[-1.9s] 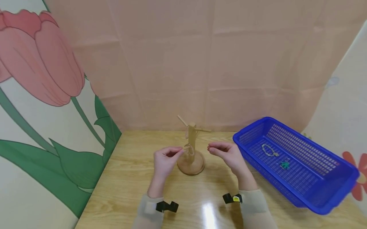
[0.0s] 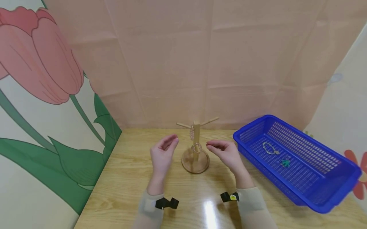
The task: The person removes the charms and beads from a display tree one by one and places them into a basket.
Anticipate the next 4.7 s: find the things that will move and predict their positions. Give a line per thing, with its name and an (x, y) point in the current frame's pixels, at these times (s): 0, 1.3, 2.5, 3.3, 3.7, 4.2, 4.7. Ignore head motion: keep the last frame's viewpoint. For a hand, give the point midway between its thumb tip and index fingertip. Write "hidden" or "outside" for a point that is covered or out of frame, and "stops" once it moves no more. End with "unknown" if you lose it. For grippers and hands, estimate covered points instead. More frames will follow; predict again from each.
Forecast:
left hand: (184, 137) (186, 123) stops
right hand: (214, 145) (207, 146) (206, 146) (206, 145) (208, 146) (209, 146) (211, 148)

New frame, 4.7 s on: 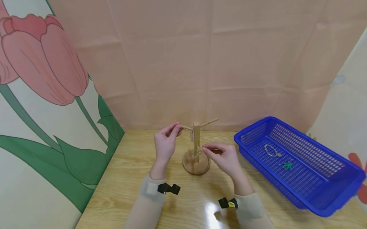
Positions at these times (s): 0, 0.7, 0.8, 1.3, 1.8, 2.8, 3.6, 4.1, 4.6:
pale bead bracelet with bright pink charm: (200, 151) (204, 152) (205, 151) (208, 150) (210, 148) (216, 145) (239, 135) (248, 134) (264, 135)
left hand: (186, 124) (186, 126) (185, 126) (184, 129) (184, 133) (186, 135) (189, 136) (190, 136) (192, 135)
right hand: (210, 149) (212, 149) (214, 148) (217, 146) (219, 145) (226, 141) (246, 130) (257, 128) (272, 130)

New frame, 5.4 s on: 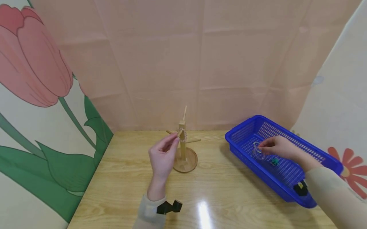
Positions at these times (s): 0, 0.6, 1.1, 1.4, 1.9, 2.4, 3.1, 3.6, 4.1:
left hand: (185, 137) (184, 136) (184, 137) (184, 137) (187, 137) (190, 139) (177, 135) (174, 134) unknown
right hand: (266, 149) (269, 156) (271, 156) (271, 156) (270, 154) (271, 145) (270, 138) (257, 135) unknown

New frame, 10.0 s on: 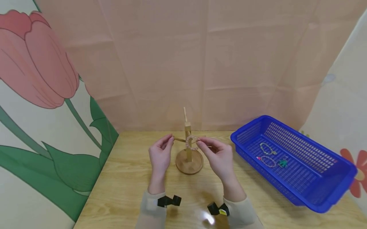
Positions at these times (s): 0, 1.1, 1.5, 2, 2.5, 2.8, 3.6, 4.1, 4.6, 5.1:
light pink bead bracelet: (192, 144) (197, 146) (201, 146) (215, 141) (232, 141) (245, 142) (272, 147) (276, 151) (283, 160) hidden
right hand: (206, 142) (207, 141) (210, 140) (224, 137) (241, 135) (255, 135) (281, 141) (285, 145) (291, 153) unknown

